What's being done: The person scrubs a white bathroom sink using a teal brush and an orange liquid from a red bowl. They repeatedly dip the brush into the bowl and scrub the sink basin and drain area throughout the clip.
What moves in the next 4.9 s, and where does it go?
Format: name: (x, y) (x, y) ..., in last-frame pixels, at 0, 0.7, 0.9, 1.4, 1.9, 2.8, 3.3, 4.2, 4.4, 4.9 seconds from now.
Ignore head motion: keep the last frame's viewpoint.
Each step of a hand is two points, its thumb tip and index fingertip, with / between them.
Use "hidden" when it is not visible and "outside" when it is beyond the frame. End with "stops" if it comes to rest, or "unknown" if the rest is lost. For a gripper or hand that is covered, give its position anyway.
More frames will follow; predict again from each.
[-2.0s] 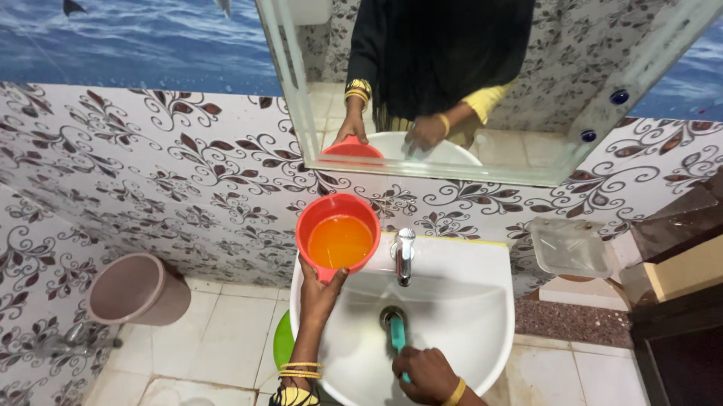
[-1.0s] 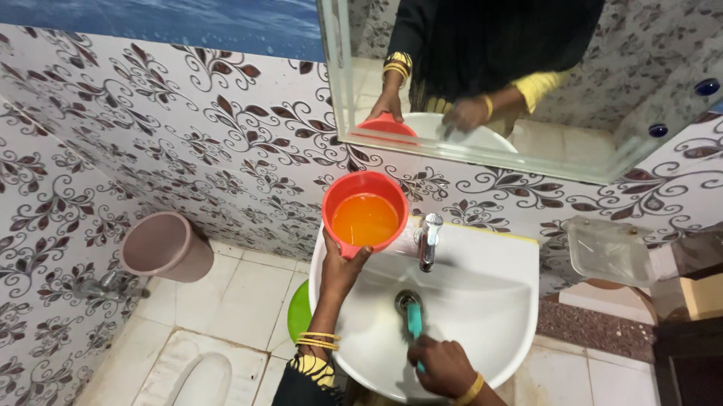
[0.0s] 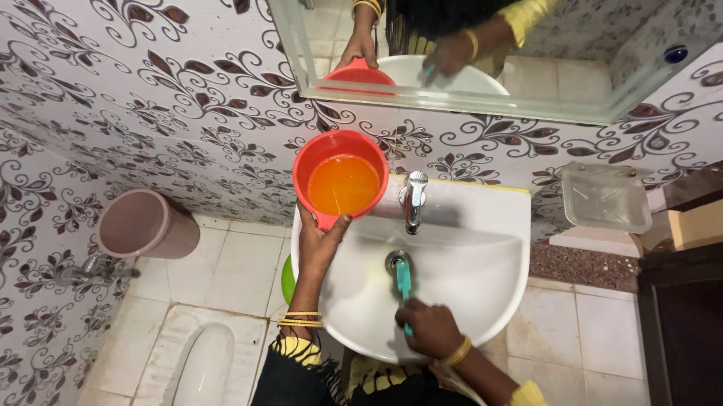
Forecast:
teal scrub brush: (404, 288) (397, 288) (391, 271) (395, 275) (385, 300) (399, 277) (397, 304) (384, 287) (392, 288) (396, 293)
right hand: (409, 326)/(404, 325) (401, 328)/(397, 323) (397, 319)/(394, 311) (394, 318)/(394, 310) (396, 339)/(393, 330) (396, 329)/(396, 322) (388, 342)/(397, 336) (385, 334)/(392, 324) (386, 334)/(395, 325) (382, 340)/(394, 331)

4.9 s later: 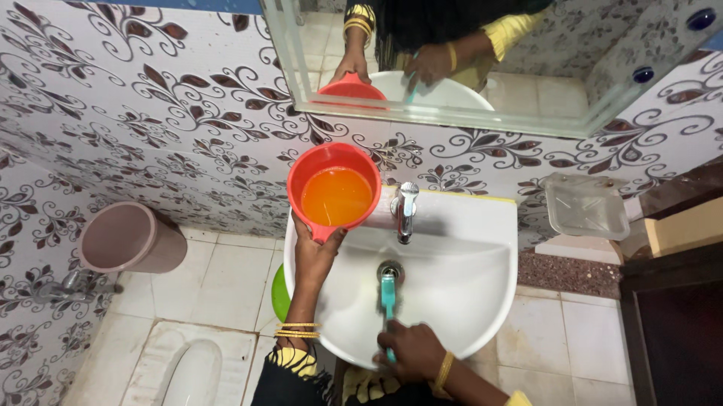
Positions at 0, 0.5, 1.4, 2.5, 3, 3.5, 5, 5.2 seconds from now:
teal scrub brush: (389, 304) (398, 288) (376, 300) (365, 306) (378, 281) (393, 296) (384, 311) (391, 295)
right hand: (376, 352)/(387, 343) (380, 340)/(392, 333) (378, 349)/(387, 339) (378, 346)/(380, 336) (389, 329)/(393, 322) (392, 340)/(400, 337) (367, 359)/(381, 352) (373, 343)/(385, 337)

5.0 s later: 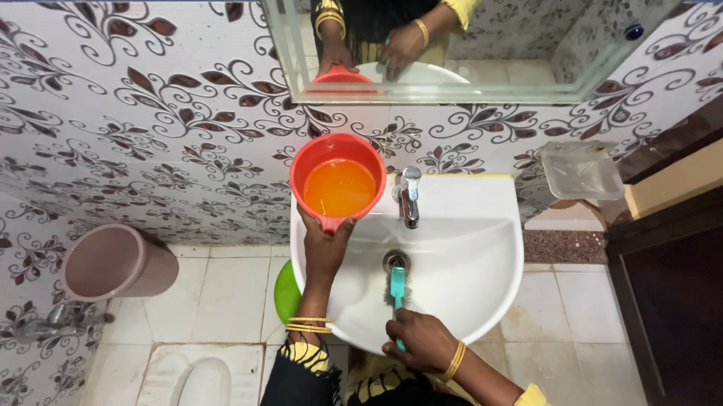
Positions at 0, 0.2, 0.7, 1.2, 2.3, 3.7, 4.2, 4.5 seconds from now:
teal scrub brush: (398, 295) (402, 279) (397, 304) (406, 273) (405, 267) (393, 289) (403, 267) (398, 277)
right hand: (388, 344)/(399, 336) (391, 328)/(402, 321) (388, 346)/(399, 339) (396, 323)/(404, 317) (401, 305)/(407, 301) (407, 318)/(409, 314) (408, 305)/(408, 301) (409, 312)/(410, 310)

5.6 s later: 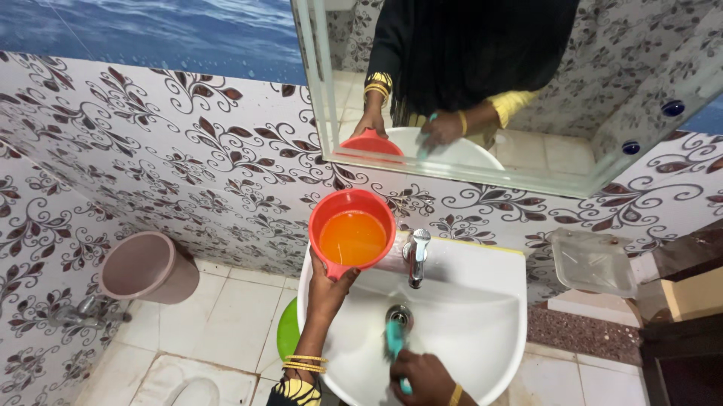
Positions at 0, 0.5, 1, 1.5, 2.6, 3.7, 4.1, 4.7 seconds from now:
teal scrub brush: (396, 346) (405, 330) (402, 350) (400, 346) (387, 360) (391, 372) (384, 355) (384, 362)
left hand: (359, 267)/(315, 238) (359, 267)/(317, 239) (359, 267)/(316, 240) (364, 267)/(324, 238) (341, 253)/(323, 232) (315, 257)/(294, 229) stops
right hand: (396, 385)/(398, 379) (398, 376)/(401, 372) (398, 392)/(402, 387) (406, 386)/(409, 382) (394, 399)/(394, 393) outside (388, 400)/(392, 394) (390, 404)/(391, 396)

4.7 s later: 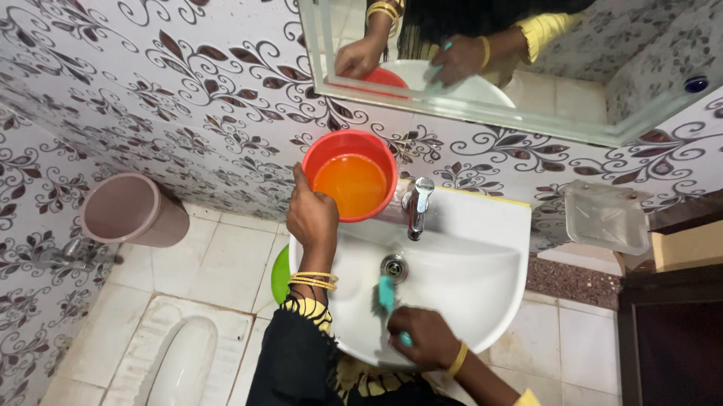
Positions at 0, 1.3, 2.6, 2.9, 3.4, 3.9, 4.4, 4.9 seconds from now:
teal scrub brush: (389, 302) (401, 280) (380, 307) (392, 293) (397, 302) (402, 280) (398, 309) (393, 296)
right hand: (395, 341)/(396, 333) (393, 324)/(400, 322) (386, 347)/(388, 340) (388, 335)/(392, 330) (392, 340)/(395, 333) (394, 323)/(400, 318) (390, 342)/(394, 335) (392, 335)/(394, 329)

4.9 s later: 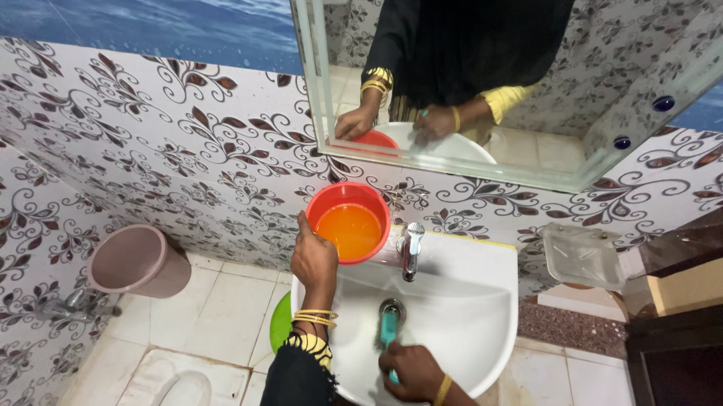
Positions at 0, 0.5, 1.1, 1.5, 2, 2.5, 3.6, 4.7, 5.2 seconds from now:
teal scrub brush: (389, 337) (397, 326) (383, 339) (386, 327) (390, 329) (390, 355) (377, 351) (382, 347) (388, 329)
right hand: (388, 377)/(390, 371) (392, 367)/(394, 362) (386, 375)/(384, 367) (384, 372)/(387, 363) (388, 377)/(390, 366) (386, 402)/(385, 389) (384, 399)/(381, 388) (374, 390)/(376, 382) (371, 370)/(378, 361)

